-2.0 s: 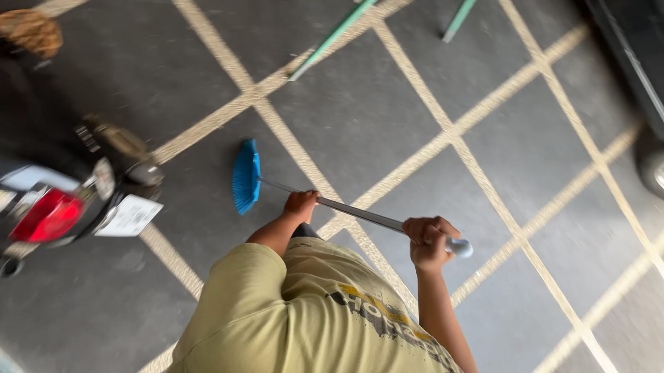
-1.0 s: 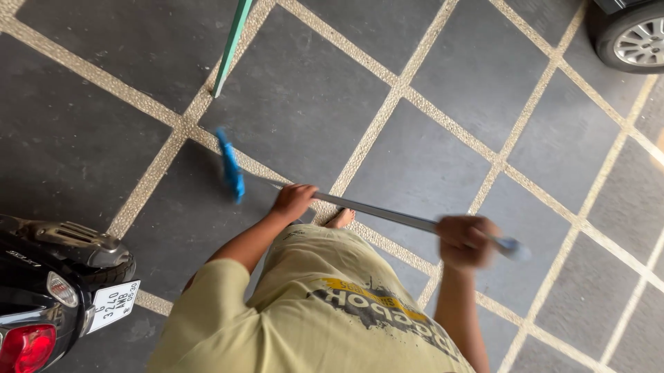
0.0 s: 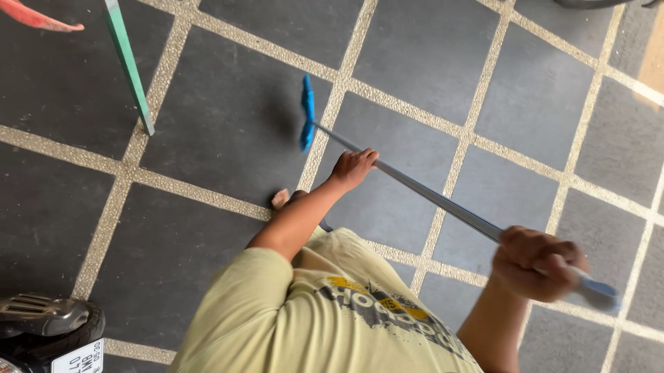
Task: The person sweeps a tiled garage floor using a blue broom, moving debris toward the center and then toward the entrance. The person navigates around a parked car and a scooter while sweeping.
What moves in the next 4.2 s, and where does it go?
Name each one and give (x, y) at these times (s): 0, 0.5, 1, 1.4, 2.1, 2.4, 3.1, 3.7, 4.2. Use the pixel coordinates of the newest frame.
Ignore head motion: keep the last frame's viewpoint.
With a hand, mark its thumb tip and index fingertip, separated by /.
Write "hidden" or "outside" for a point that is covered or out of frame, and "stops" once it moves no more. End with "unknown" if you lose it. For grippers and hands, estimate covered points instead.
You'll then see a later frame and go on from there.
blue broom with long gray handle: (388, 169) (309, 141) (379, 94) (434, 56) (449, 42) (498, 6) outside outside outside
left hand: (374, 168)/(372, 158) (287, 154)/(281, 149) (369, 109)/(368, 104) (412, 86)/(407, 73) (411, 71)/(409, 68) (455, 37)/(455, 34) outside outside outside
right hand: (557, 258)/(546, 269) (439, 114)/(427, 137) (492, 96)/(488, 114) outside/(650, 91) (573, 4)/(577, 15) outside outside outside outside

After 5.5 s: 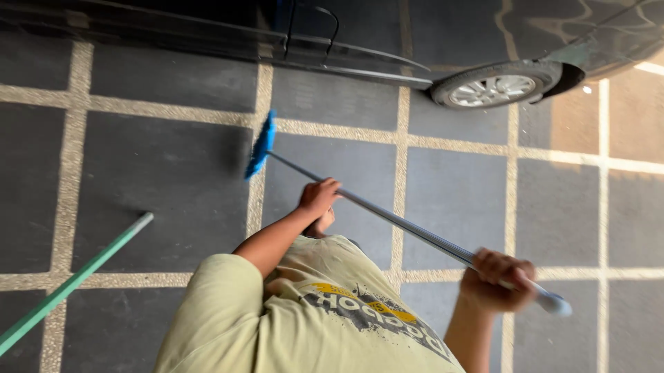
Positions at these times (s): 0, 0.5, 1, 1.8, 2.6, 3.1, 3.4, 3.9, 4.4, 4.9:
blue broom with long gray handle: (353, 198) (301, 152) (400, 124) (360, 114) (455, 171) (449, 194) (345, 182) (345, 201) (451, 301) (359, 338)
left hand: (340, 195)/(336, 187) (276, 156)/(256, 150) (399, 135)/(374, 121) (333, 130)/(331, 120) (434, 173)/(420, 162) (425, 197)/(427, 190) (326, 183)/(326, 174) (326, 190)/(323, 179) (423, 274)/(425, 263) (330, 306)/(327, 298)
right hand: (522, 273)/(507, 283) (396, 146)/(393, 155) (512, 129)/(501, 150) (493, 125)/(485, 141) (580, 196)/(561, 207) (626, 276)/(598, 290) (467, 215)/(455, 227) (444, 233)/(436, 249) outside outside

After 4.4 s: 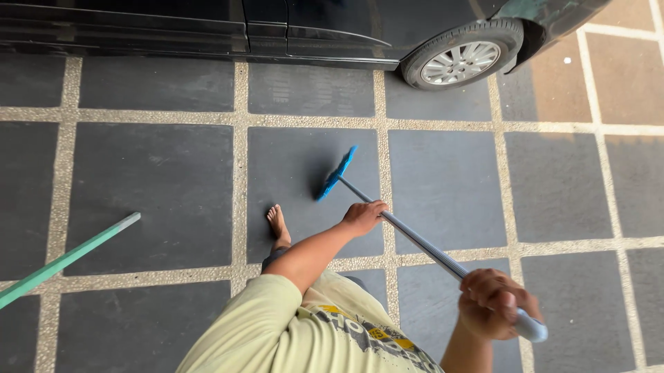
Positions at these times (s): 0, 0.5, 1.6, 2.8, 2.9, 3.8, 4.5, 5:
blue broom with long gray handle: (395, 223) (305, 270) (407, 369) outside outside outside outside outside
left hand: (383, 219)/(384, 208) (291, 260)/(287, 252) (401, 336)/(399, 321) outside outside outside outside outside
right hand: (511, 295)/(497, 305) (418, 291)/(416, 305) outside outside outside outside outside outside

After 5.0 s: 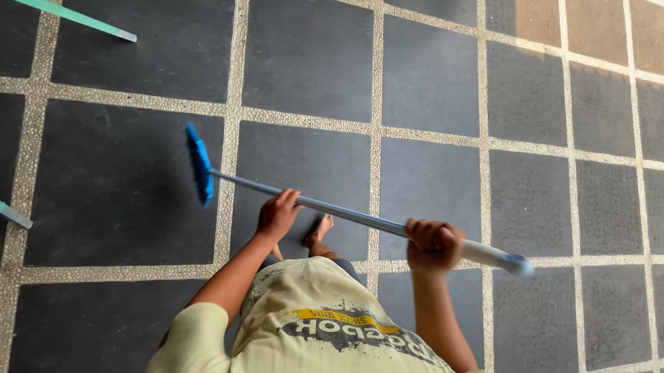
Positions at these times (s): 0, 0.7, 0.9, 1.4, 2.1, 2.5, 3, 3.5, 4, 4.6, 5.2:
blue broom with long gray handle: (314, 204) (369, 244) (406, 248) (388, 271) (363, 283) (382, 277) (233, 326) (230, 289) (290, 182) (137, 288) (129, 256)
left hand: (301, 206)/(296, 193) (354, 231)/(352, 227) (388, 233)/(391, 226) (361, 260)/(355, 253) (345, 265)/(341, 259) (371, 257)/(366, 247) (236, 307)/(223, 305) (224, 276)/(220, 274) (297, 177)/(283, 171) (156, 283)/(143, 291) (163, 233)/(153, 232)
right hand: (445, 232)/(441, 247) (432, 282)/(431, 297) (468, 312)/(455, 314) (527, 323)/(524, 332) (440, 318)/(440, 331) (518, 351)/(509, 365) (319, 305)/(333, 311) (280, 256)/(290, 268) (367, 145)/(384, 168) (162, 216)/(194, 218) (148, 235)/(158, 250)

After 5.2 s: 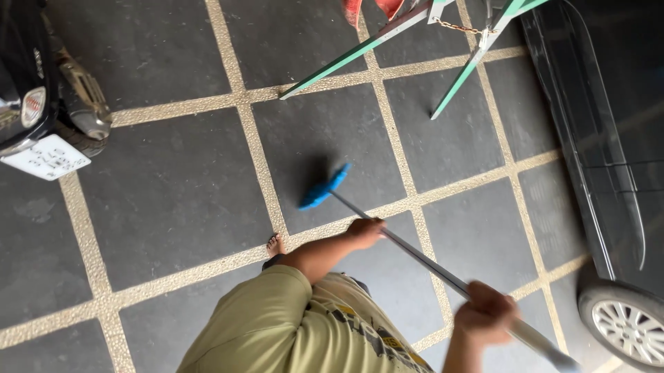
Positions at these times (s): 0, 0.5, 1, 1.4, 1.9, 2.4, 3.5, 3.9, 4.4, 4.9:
blue broom with long gray handle: (396, 239) (357, 205) (279, 200) (339, 213) (367, 264) (276, 265) outside (354, 371) (233, 273) (321, 267)
left hand: (387, 236)/(381, 227) (343, 209)/(337, 197) (250, 202)/(244, 201) (327, 210)/(328, 208) (368, 255)/(363, 243) (270, 247)/(267, 244) outside (336, 332)/(334, 322) (213, 254)/(203, 253) (314, 251)/(313, 252)
right hand: (514, 303)/(483, 301) (509, 238)/(497, 260) (353, 181)/(359, 194) (431, 220)/(429, 235) outside (373, 322)/(368, 334) outside outside (299, 290)/(300, 307) (391, 338)/(381, 354)

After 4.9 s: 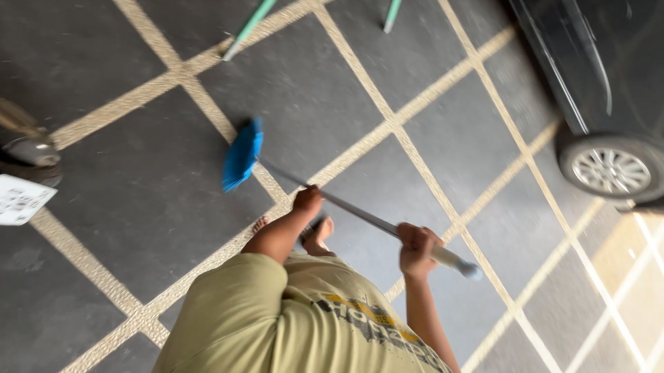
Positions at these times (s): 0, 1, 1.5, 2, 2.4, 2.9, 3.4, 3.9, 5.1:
blue broom with long gray handle: (337, 201) (363, 152) (325, 120) (427, 144) (460, 157) (372, 102) (403, 70) (491, 95) (533, 130)
left hand: (323, 193)/(322, 194) (330, 162)/(323, 161) (300, 159)/(294, 138) (404, 150)/(404, 151) (432, 170)/(427, 167) (328, 117)/(321, 116) (369, 81)/(365, 81) (464, 117)/(462, 114) (494, 150)/(492, 146)
right hand: (425, 231)/(420, 249) (489, 146)/(480, 161) (403, 102)/(402, 119) (527, 171)/(517, 187) (610, 187)/(593, 208) (473, 84)/(468, 102) (488, 61)/(483, 76) (606, 106)/(585, 118) (643, 136)/(625, 146)

